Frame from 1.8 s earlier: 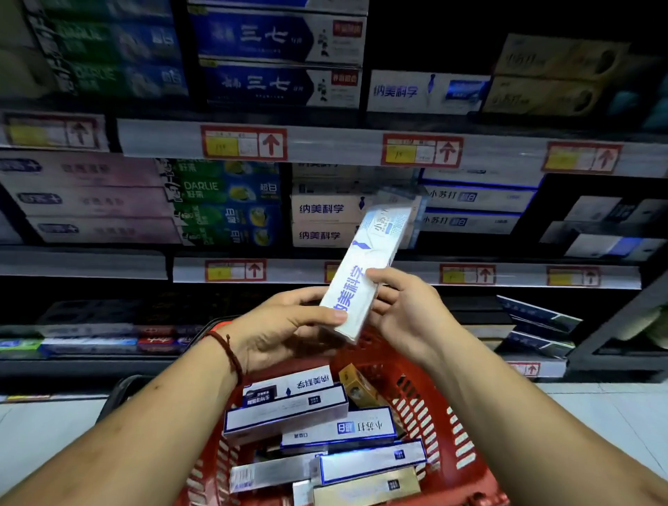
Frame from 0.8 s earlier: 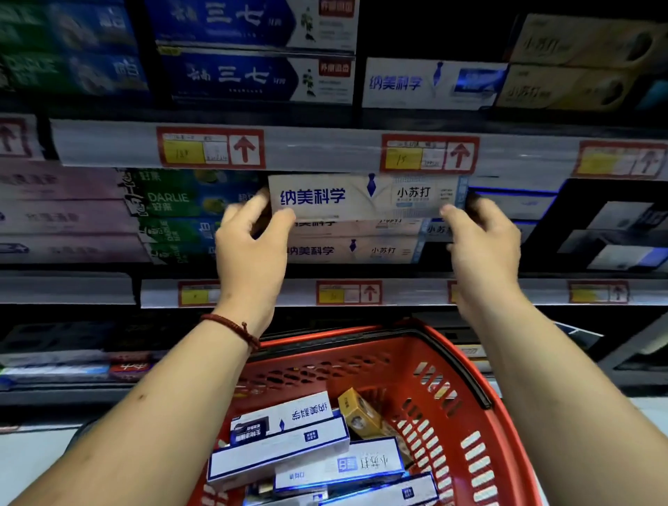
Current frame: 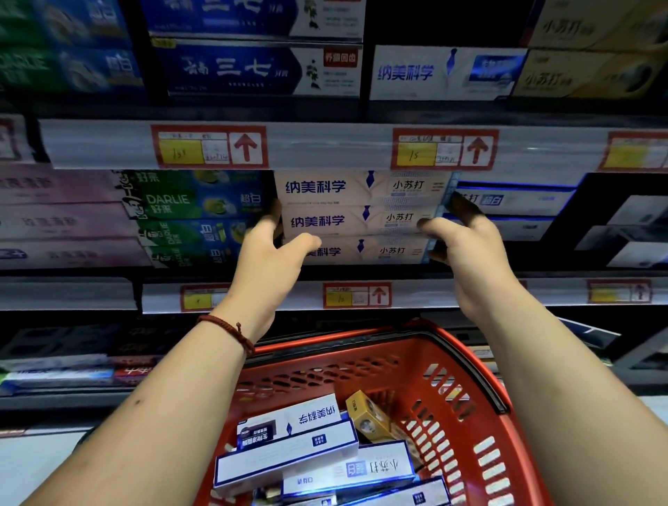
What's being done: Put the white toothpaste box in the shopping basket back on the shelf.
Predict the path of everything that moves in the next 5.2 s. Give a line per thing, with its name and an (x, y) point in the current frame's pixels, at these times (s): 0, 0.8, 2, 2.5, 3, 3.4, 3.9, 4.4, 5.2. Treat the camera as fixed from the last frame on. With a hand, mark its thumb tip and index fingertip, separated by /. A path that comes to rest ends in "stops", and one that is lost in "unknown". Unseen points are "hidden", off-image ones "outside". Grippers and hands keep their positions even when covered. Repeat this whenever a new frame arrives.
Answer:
white toothpaste box with blue edges: (286, 457) (286, 457) (286, 457) (296, 455) (312, 440) (318, 384) (375, 368) (320, 331) (347, 300)
left hand: (320, 235)/(310, 211) (309, 244)/(296, 207) (280, 446)/(277, 395) (242, 482)/(247, 444) (261, 469)/(268, 430) (275, 415)/(262, 369) (358, 398)/(374, 381) (347, 348)/(339, 335) (265, 294)/(256, 296)
right hand: (414, 220)/(438, 193) (412, 224)/(437, 198) (331, 442)/(334, 392) (339, 469)/(335, 413) (370, 443)/(360, 413) (391, 399)/(390, 374) (449, 343)/(440, 292) (324, 381)/(328, 335) (409, 313)/(431, 297)

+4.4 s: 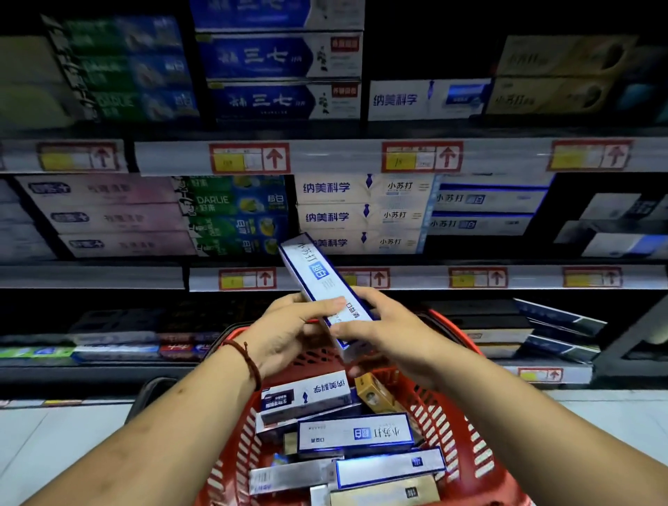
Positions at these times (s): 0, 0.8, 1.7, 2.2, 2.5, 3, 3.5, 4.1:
white toothpaste box with blue edges: (328, 294) (350, 275) (438, 249) (509, 245) (509, 235) (494, 238) (488, 240) (486, 241)
left hand: (348, 305)/(344, 303) (286, 271)/(280, 272) (367, 254)/(379, 244) (435, 253)/(428, 238) (446, 249)/(450, 236) (445, 253)/(437, 231) (437, 251)/(432, 237) (410, 256)/(414, 247)
right hand: (331, 328)/(334, 298) (399, 285)/(418, 274) (537, 230)/(509, 250) (593, 254)/(584, 249) (580, 240)/(576, 242) (558, 244)/(556, 239) (538, 248)/(541, 249) (506, 238)/(489, 249)

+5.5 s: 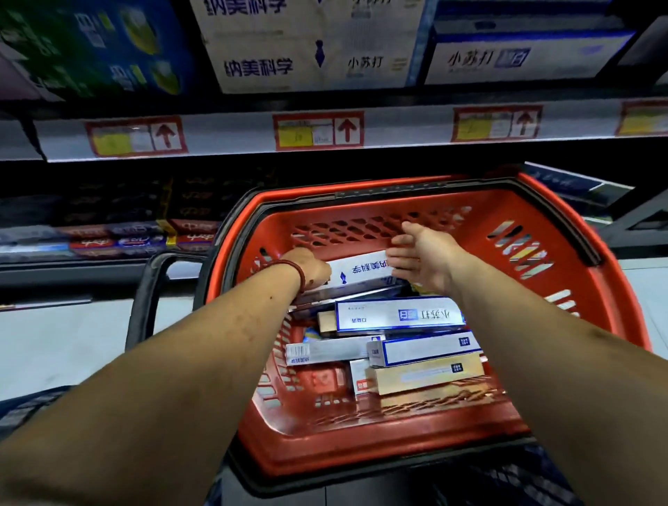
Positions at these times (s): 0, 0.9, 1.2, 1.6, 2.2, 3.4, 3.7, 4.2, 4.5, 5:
white toothpaste box with dark blue patch: (347, 275) (343, 281) (350, 273) (389, 196) (418, 117) (391, 75) (389, 60) (306, 29) outside outside
left hand: (323, 268)/(311, 268) (315, 271)/(313, 280) (310, 256)/(310, 263) (322, 166)/(314, 171) (334, 78)/(335, 69) outside outside (368, 54)/(301, 2) (376, 82)/(361, 16) outside
right hand: (402, 225)/(390, 245) (387, 255)/(387, 259) (405, 254)/(404, 255) (472, 165)/(475, 155) (527, 88)/(530, 99) (520, 28)/(537, 30) (492, 79)/(524, 29) (400, 85)/(399, 53) (398, 31)/(396, 25) outside

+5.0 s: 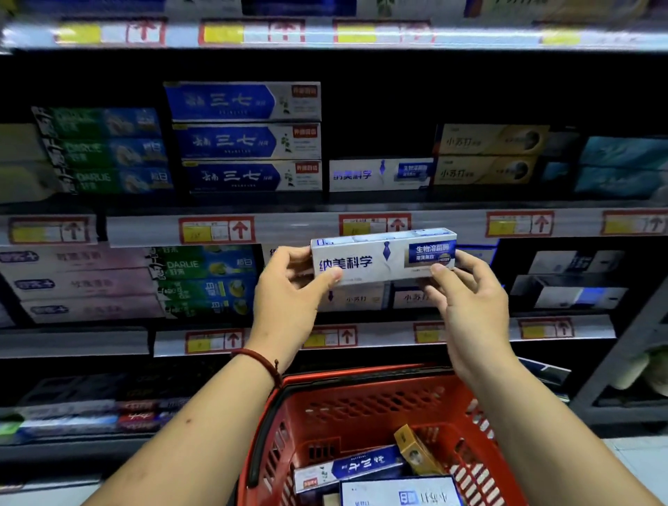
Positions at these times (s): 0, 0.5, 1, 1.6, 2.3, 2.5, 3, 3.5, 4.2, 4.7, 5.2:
white toothpaste box with dark blue patch: (384, 257) (393, 166) (391, 183) stops
gold toothpaste box: (416, 452) (416, 452) (416, 452) (416, 452) (416, 452) (416, 452) (405, 439) (423, 404) (357, 353) (365, 338) (360, 337)
left hand: (339, 270)/(317, 254) (343, 192)/(341, 187) (344, 199)/(333, 204) (363, 332)/(347, 276) (384, 491)/(375, 449) (388, 492)/(376, 456) (370, 479)/(367, 455) (371, 430)/(358, 402) (298, 340)/(307, 342) (311, 340)/(310, 321) (307, 326)/(297, 315)
right hand: (438, 265)/(447, 252) (447, 176)/(449, 179) (441, 196)/(448, 194) (375, 330)/(389, 273) (414, 489)/(416, 435) (416, 489)/(414, 444) (401, 448)/(413, 431) (444, 377)/(449, 380) (418, 376)/(410, 330) (415, 337)/(417, 328) (418, 335)/(417, 325)

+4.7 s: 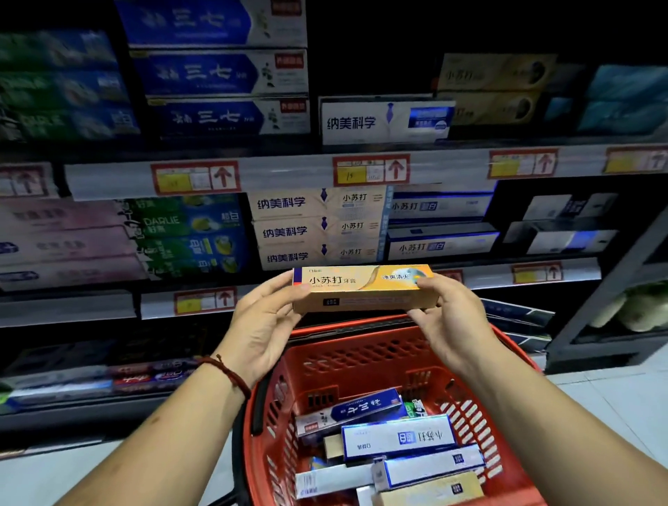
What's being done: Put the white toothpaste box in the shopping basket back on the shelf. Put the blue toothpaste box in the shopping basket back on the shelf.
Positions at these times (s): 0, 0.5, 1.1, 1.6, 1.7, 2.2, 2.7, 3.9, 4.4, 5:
gold toothpaste box: (363, 288) (359, 287) (367, 268) (504, 142) (528, 127) (550, 115) (543, 114) hidden hidden hidden
left hand: (308, 292)/(305, 274) (303, 279)/(292, 269) (305, 269)/(290, 242) (418, 154)/(427, 116) (450, 133)/(447, 109) (478, 126)/(493, 122) (496, 125)/(486, 112) (384, 424)/(371, 388) (342, 438)/(325, 429) (321, 401)/(326, 404)
right hand: (414, 284)/(415, 276) (417, 282)/(416, 272) (437, 267)/(431, 264) (583, 142)/(586, 132) (609, 120)/(604, 112) (611, 115)/(623, 113) (569, 143)/(588, 128) (437, 432)/(442, 389) (408, 415)/(411, 396) (386, 377)/(402, 378)

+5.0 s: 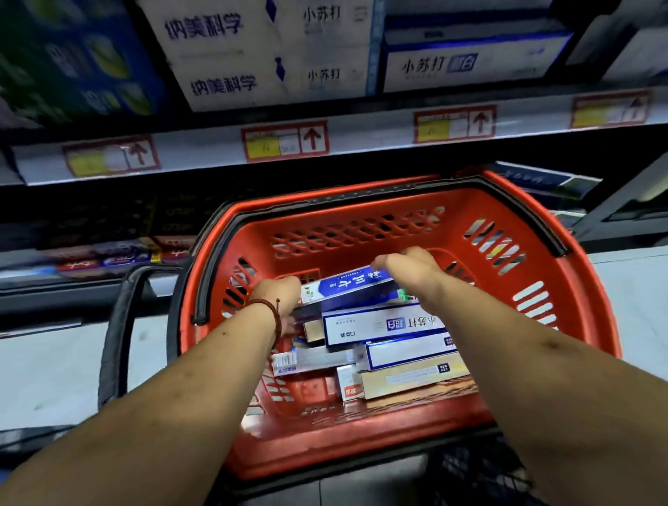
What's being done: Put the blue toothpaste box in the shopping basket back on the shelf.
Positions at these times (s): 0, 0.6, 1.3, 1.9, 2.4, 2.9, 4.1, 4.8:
blue and white Sanqi toothpaste box: (336, 288) (321, 166) (285, 119) (223, 105) (153, 100) (158, 70) outside outside
left hand: (296, 287)/(303, 290) (213, 158)/(188, 141) (152, 177)/(151, 131) (223, 171)/(226, 131) (103, 77)/(117, 74) outside/(25, 49) outside outside
right hand: (373, 260)/(394, 261) (415, 175)/(426, 162) (347, 65)/(385, 70) (225, 148)/(223, 51) (261, 122)/(305, 52) (303, 59)/(307, 8) outside unknown

